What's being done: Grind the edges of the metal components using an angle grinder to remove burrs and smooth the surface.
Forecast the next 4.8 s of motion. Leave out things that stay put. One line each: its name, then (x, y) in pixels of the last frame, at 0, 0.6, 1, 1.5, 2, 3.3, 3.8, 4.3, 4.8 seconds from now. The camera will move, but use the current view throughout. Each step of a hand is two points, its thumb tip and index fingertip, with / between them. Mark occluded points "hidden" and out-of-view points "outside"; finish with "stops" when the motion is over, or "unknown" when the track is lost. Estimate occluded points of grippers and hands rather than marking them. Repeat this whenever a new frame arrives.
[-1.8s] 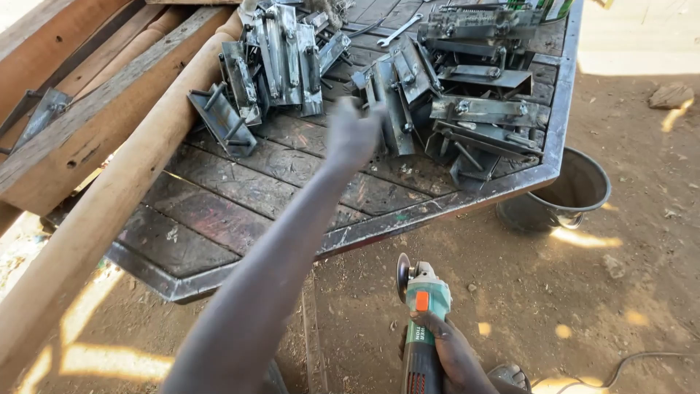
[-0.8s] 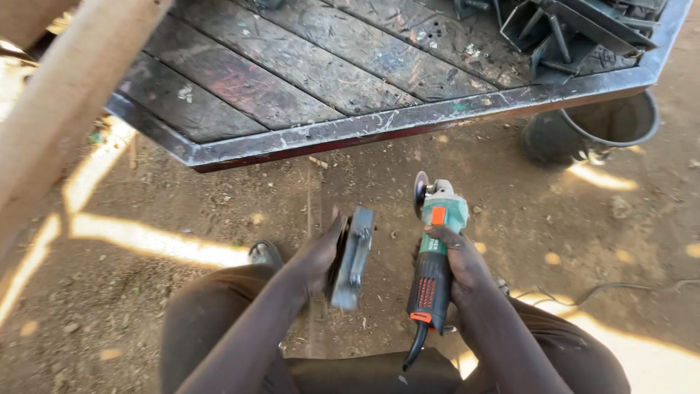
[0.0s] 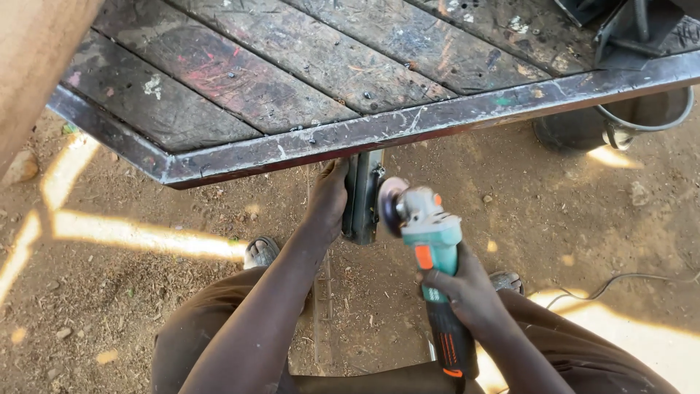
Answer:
teal and black angle grinder: (434, 254) (428, 260) (435, 262) (436, 255) (441, 249) (446, 255) (449, 255) (445, 254) (444, 250)
welded steel bracket: (363, 197) (367, 195) (367, 196) (371, 198) stops
left hand: (345, 157)/(361, 164) (357, 158)/(371, 162) (355, 162)/(368, 167) (358, 158)/(367, 168) (364, 156)/(374, 171) (362, 155)/(373, 167) (360, 156)/(373, 167) (370, 159)/(382, 171) (361, 158)/(374, 171)
right hand: (418, 275)/(425, 245) (406, 279)/(419, 253) (410, 277)/(423, 253) (415, 272)/(425, 249) (421, 267)/(432, 245) (431, 276)/(429, 254) (435, 275)/(433, 259) (425, 271)/(430, 245) (425, 268)/(433, 235)

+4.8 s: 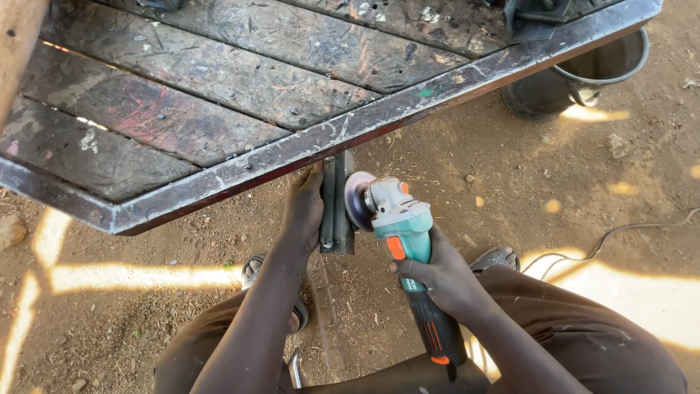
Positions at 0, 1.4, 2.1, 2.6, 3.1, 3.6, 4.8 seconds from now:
teal and black angle grinder: (409, 243) (414, 228) (416, 225) (415, 226) (415, 226) (418, 227) (421, 230)
left hand: (318, 166)/(333, 176) (324, 185)/(333, 193) (325, 181)/(336, 189) (322, 166)/(341, 184) (339, 162)/(348, 186) (330, 176)/(345, 188) (330, 164)/(342, 182)
right hand: (391, 264)/(397, 229) (397, 254)/(415, 215) (399, 253)/(412, 217) (394, 252)/(410, 216) (397, 254)/(410, 217) (401, 253)/(416, 217) (404, 256)/(418, 218)

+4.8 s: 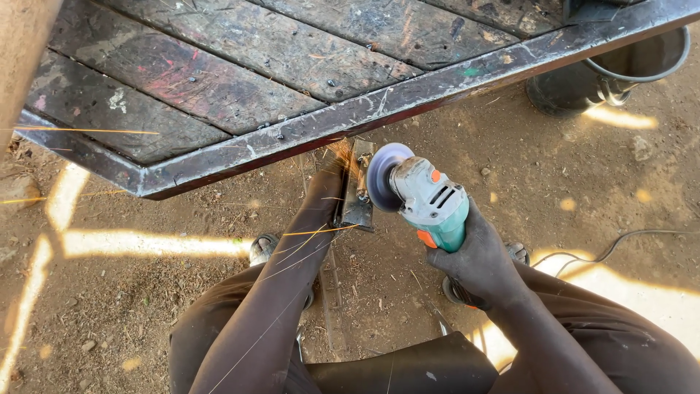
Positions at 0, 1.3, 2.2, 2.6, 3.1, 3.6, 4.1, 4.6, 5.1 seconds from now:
teal and black angle grinder: (443, 228) (439, 229) (430, 228) (435, 222) (422, 265) (424, 263) (423, 265) (426, 264) (429, 264)
welded steel bracket: (357, 186) (351, 185) (347, 184) (339, 179) (330, 177) stops
left hand: (349, 152)/(360, 172) (344, 144)/(356, 165) (310, 158)/(321, 163) (296, 146)/(314, 158) (285, 141)/(302, 155) (292, 141)/(307, 158) (300, 142)/(311, 161) (305, 142)/(314, 164) (309, 141)/(315, 165)
right hand: (424, 254)/(440, 215) (426, 249)/(445, 210) (422, 252)/(442, 211) (426, 248)/(450, 208) (412, 298)/(401, 255) (411, 293)/(404, 250) (409, 293)/(403, 248) (416, 293)/(407, 257) (424, 295)/(412, 252)

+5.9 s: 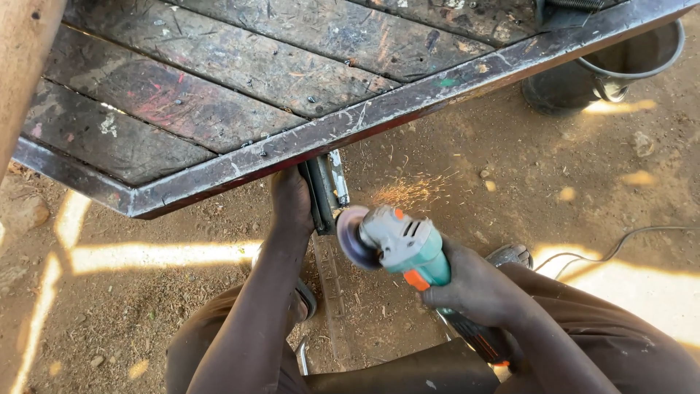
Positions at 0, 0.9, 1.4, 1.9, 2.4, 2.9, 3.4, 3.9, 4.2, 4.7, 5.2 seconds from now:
teal and black angle grinder: (424, 269) (422, 265) (422, 259) (425, 239) (414, 237) (413, 238) (411, 235) (409, 254) (408, 257) (438, 234) (417, 241)
welded steel bracket: (325, 189) (324, 189) (317, 192) (343, 193) (345, 196) (341, 187) (344, 189) (334, 178) (333, 177) (341, 183) (341, 177)
left hand: (309, 154)/(310, 179) (313, 150)/(309, 178) (310, 151)/(303, 181) (324, 157)/(320, 185) (326, 155)/(324, 170) (318, 163)/(309, 157) (318, 158)/(311, 162) (310, 150)/(309, 178) (306, 158)/(297, 181) (313, 152)/(310, 150) (319, 152)/(323, 159)
right hand: (423, 298)/(407, 255) (419, 295)/(416, 249) (417, 286)/(427, 242) (422, 270)/(446, 247) (411, 267)/(438, 237) (414, 269)/(433, 232) (411, 267)/(432, 231) (406, 283)/(425, 250) (410, 284)/(428, 249) (430, 263)/(458, 236) (409, 272)/(434, 229)

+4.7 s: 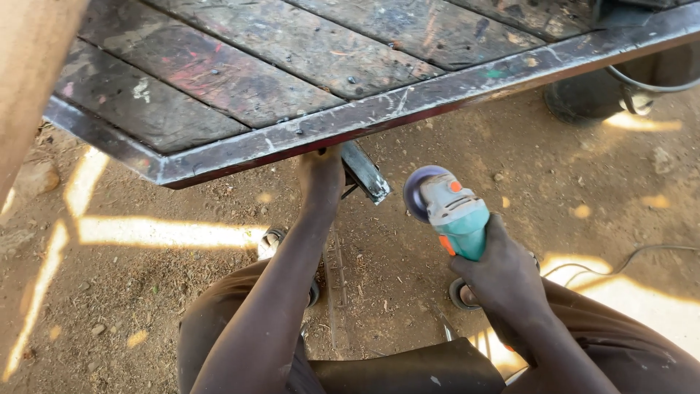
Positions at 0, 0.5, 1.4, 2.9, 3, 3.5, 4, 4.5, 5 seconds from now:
teal and black angle grinder: (463, 231) (441, 236) (440, 238) (472, 207) (473, 205) (482, 204) (480, 204) (479, 209) (475, 221)
welded steel bracket: (364, 173) (366, 166) (365, 166) (394, 215) (393, 213) (400, 198) (399, 193) (392, 178) (387, 173)
left hand: (340, 139)/(335, 136) (346, 139)/(349, 147) (342, 140)/(343, 144) (412, 216)/(407, 209) (411, 217)/(406, 209) (397, 220)/(399, 209) (395, 220)/(395, 209) (389, 208)/(392, 194) (383, 191)/(386, 181)
right hand: (453, 260)/(482, 235) (433, 268)/(458, 226) (436, 270)/(457, 234) (456, 237)/(491, 199) (457, 235)/(490, 200) (468, 234)/(499, 204) (465, 235)/(496, 205) (460, 233)/(490, 207) (451, 249)/(463, 224)

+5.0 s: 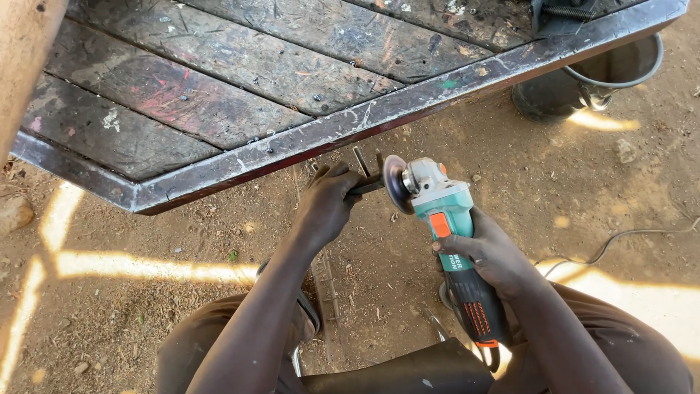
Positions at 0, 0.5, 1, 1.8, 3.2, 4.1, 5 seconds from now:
teal and black angle grinder: (450, 221) (459, 217) (482, 206) (464, 201) (419, 204) (452, 194) (406, 208)
welded steel bracket: (364, 181) (370, 182) (362, 185) (377, 222) (365, 191) (344, 198) (351, 196)
left hand: (361, 198)/(363, 189) (365, 194)/(366, 182) (338, 164)/(360, 155) (375, 184)/(381, 202) (343, 169)/(346, 165) (310, 165)/(336, 175) (314, 173)/(322, 177)
right hand: (428, 249)/(439, 224) (443, 242)/(453, 216) (456, 224)/(473, 210) (442, 228)/(472, 198) (404, 224)/(435, 202) (423, 213)/(462, 196) (393, 231)/(423, 205)

